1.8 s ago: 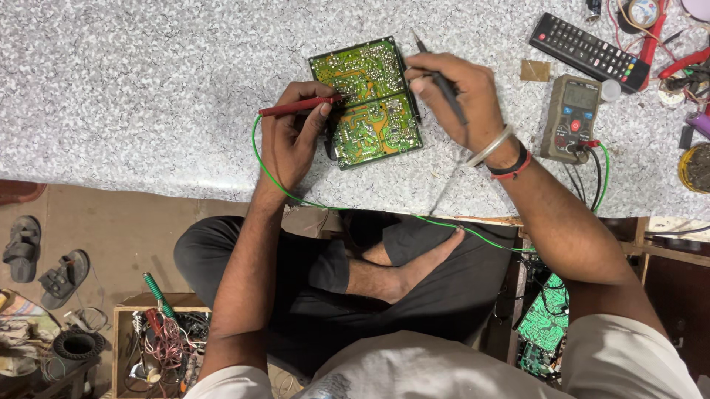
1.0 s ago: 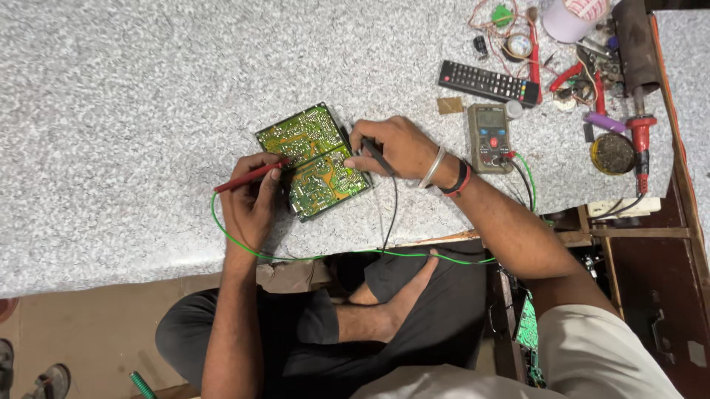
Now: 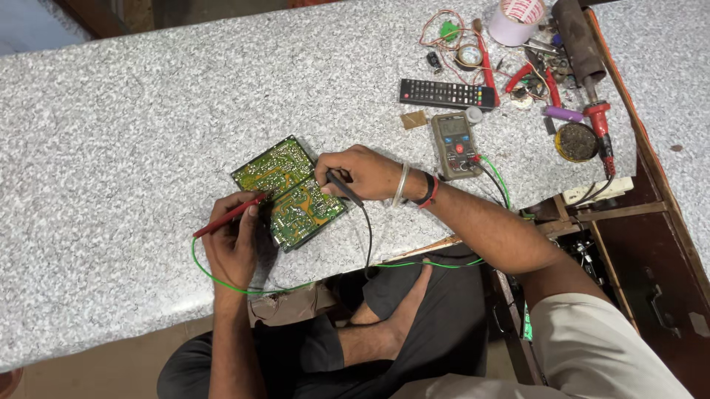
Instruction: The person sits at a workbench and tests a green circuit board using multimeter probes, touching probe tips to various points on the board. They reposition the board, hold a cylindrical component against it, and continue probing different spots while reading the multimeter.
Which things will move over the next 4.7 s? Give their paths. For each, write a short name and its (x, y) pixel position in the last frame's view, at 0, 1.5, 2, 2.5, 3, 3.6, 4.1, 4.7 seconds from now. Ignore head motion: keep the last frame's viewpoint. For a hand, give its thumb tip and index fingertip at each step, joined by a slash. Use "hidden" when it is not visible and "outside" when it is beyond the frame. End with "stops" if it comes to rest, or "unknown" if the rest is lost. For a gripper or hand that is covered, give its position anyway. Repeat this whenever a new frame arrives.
green circuit board: (288, 193) (286, 194) (290, 193) (303, 187) (314, 176) (314, 177) (316, 175) (319, 169)
red multimeter probe: (229, 216) (224, 218) (230, 216) (248, 207) (264, 193) (263, 194) (267, 191) (270, 183)
black multimeter probe: (343, 187) (337, 189) (342, 188) (360, 181) (369, 166) (374, 165) (374, 160) (373, 155)
left hand: (253, 208)/(251, 198) (249, 208)/(247, 198) (253, 207)/(252, 198) (269, 200)/(269, 191) (283, 189)/(282, 179) (283, 190)/(283, 181) (285, 188)/(285, 180) (288, 181)/(287, 172)
right hand: (322, 195)/(325, 185) (318, 198)/(320, 188) (324, 195)/(327, 186) (339, 186)/(338, 177) (350, 173)/(351, 165) (362, 184)/(358, 165) (365, 176)/(356, 157) (363, 164)/(353, 149)

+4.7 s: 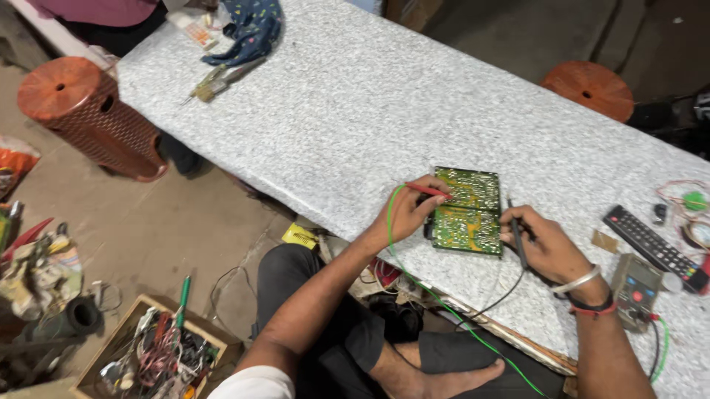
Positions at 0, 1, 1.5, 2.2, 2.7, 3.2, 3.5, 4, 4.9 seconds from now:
green circuit board: (467, 211) (461, 211) (459, 216) (460, 216) (459, 216) (453, 213) (446, 210) stops
red multimeter probe: (427, 190) (420, 191) (418, 191) (419, 190) (416, 191) (407, 192) (397, 189) stops
black multimeter probe: (517, 237) (506, 238) (504, 244) (507, 248) (501, 250) (493, 246) (484, 241) (490, 244) (487, 236)
left hand: (442, 198)/(445, 192) (434, 201)/(438, 194) (433, 201)/(435, 194) (434, 199)/(438, 194) (433, 200)/(435, 194) (423, 199)/(426, 194) (415, 198)/(420, 192) stops
right hand: (503, 237)/(504, 220) (493, 239)/(499, 225) (489, 247)/(490, 234) (486, 252)/(494, 238) (485, 245)/(489, 238) (497, 236)/(485, 226) (477, 230)/(476, 222) (468, 235)/(478, 228) (471, 231)/(479, 218)

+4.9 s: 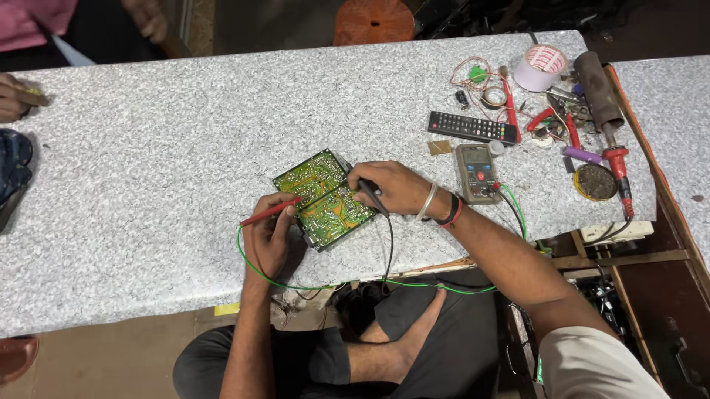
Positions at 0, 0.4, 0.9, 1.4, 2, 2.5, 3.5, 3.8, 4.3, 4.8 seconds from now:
red multimeter probe: (270, 212) (268, 212) (267, 213) (270, 212) (267, 212) (266, 213) (265, 214) (261, 215) (252, 215) (266, 214)
black multimeter probe: (372, 196) (375, 199) (371, 201) (365, 199) (367, 199) (373, 188) (373, 199) (367, 194) (369, 188) (382, 184)
left hand: (292, 207)/(293, 198) (290, 208)/(291, 199) (289, 208)/(290, 200) (290, 208)/(292, 200) (289, 209)/(289, 201) (287, 209)/(288, 201) (286, 210)/(286, 202) (283, 210)/(283, 201) (273, 210)/(274, 201) (287, 207)/(288, 199)
right hand: (357, 201)/(356, 187) (361, 201)/(354, 187) (356, 201)/(354, 189) (357, 194)/(349, 185) (351, 199)/(346, 189) (353, 201)/(362, 182) (349, 202)/(357, 193) (354, 190)/(353, 185) (347, 188)/(350, 183) (367, 194)/(361, 182)

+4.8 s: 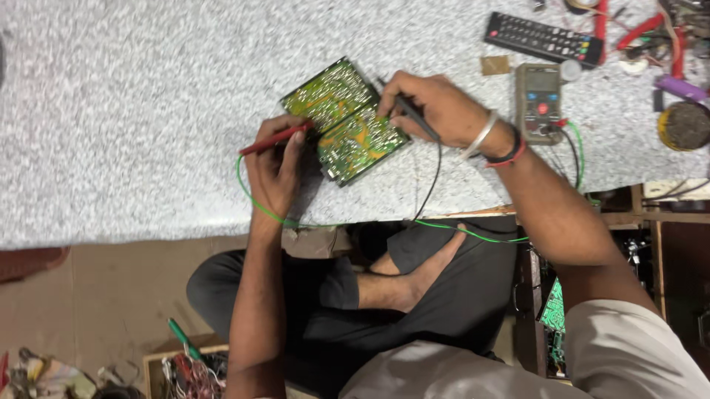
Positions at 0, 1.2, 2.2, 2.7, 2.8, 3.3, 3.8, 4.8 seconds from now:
green circuit board: (345, 121) (345, 124) (349, 119) (359, 118) (361, 119) (384, 134) (376, 160) (355, 150)
red multimeter probe: (275, 139) (283, 137) (256, 138) (270, 144) (272, 146) (284, 150) (281, 144) (280, 141)
black multimeter probe: (412, 112) (431, 106) (431, 81) (441, 78) (438, 75) (428, 87) (414, 107) (384, 124)
left hand: (299, 132)/(300, 123) (306, 130)/(307, 120) (267, 129)/(276, 112) (287, 138)/(293, 121) (293, 138)/(299, 123) (307, 144)/(315, 132) (296, 137)/(304, 122) (287, 140)/(291, 115)
right hand: (392, 124)/(386, 108) (407, 109)/(402, 101) (402, 105)/(409, 71) (407, 96)/(415, 64) (406, 93)/(414, 63) (409, 108)/(400, 80) (389, 130)/(380, 101) (373, 175)/(354, 108)

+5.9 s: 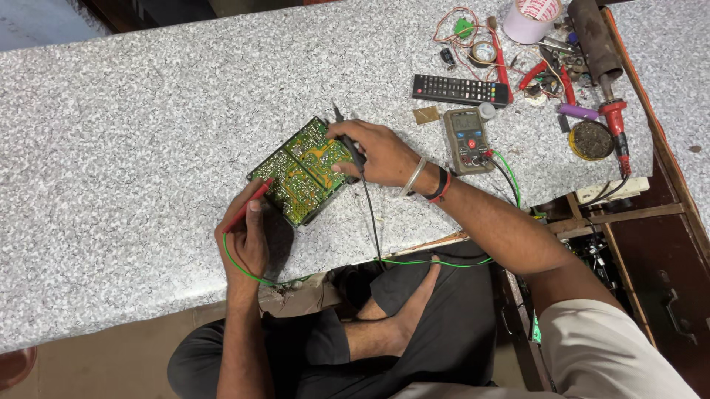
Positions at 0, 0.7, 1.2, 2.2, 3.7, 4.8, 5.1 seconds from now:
green circuit board: (304, 171) (306, 170) (298, 167) (318, 197) (322, 183) (324, 187) (320, 191)
red multimeter probe: (248, 205) (252, 206) (219, 216) (240, 202) (259, 203) (261, 206) (255, 209)
black multimeter probe: (349, 145) (356, 141) (364, 135) (357, 147) (366, 138) (373, 143) (356, 153)
left hand: (254, 201)/(258, 182) (262, 202)/(261, 183) (226, 212)/(216, 185) (249, 197)/(250, 180) (271, 199)/(276, 181) (280, 200)/(279, 186) (272, 203)/(273, 188)
right hand: (335, 169)/(330, 135) (338, 149)/(334, 126) (344, 147)/(340, 122) (338, 153)/(337, 135) (346, 141)/(345, 133) (350, 144)/(341, 120) (337, 158)/(326, 134)

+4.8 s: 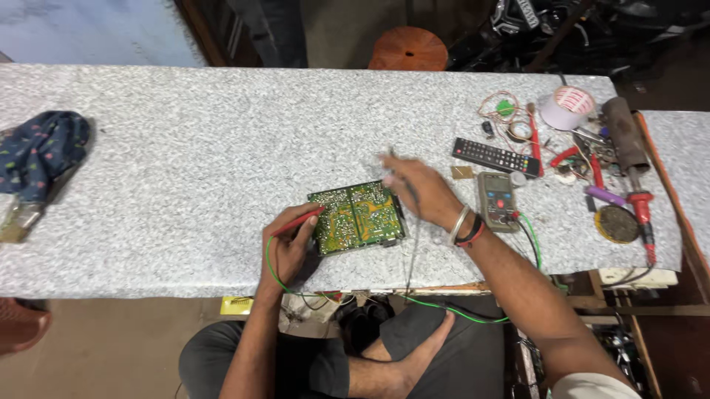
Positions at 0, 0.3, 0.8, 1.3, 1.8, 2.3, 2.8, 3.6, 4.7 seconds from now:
black multimeter probe: (407, 187) (390, 193) (388, 196) (480, 128) (503, 88) (529, 61) (430, 131) (426, 134) (382, 172)
small round translucent container: (518, 178) (518, 178) (518, 178) (500, 129) (484, 83) (503, 39) (457, 86) (413, 131) hidden
right hand: (386, 183)/(383, 162) (372, 194)/(367, 172) (368, 194)/(365, 167) (476, 128)/(487, 117) (486, 72)/(497, 72) (515, 56)/(534, 45) (411, 134)/(422, 121) (405, 138)/(419, 126) (360, 179)/(370, 172)

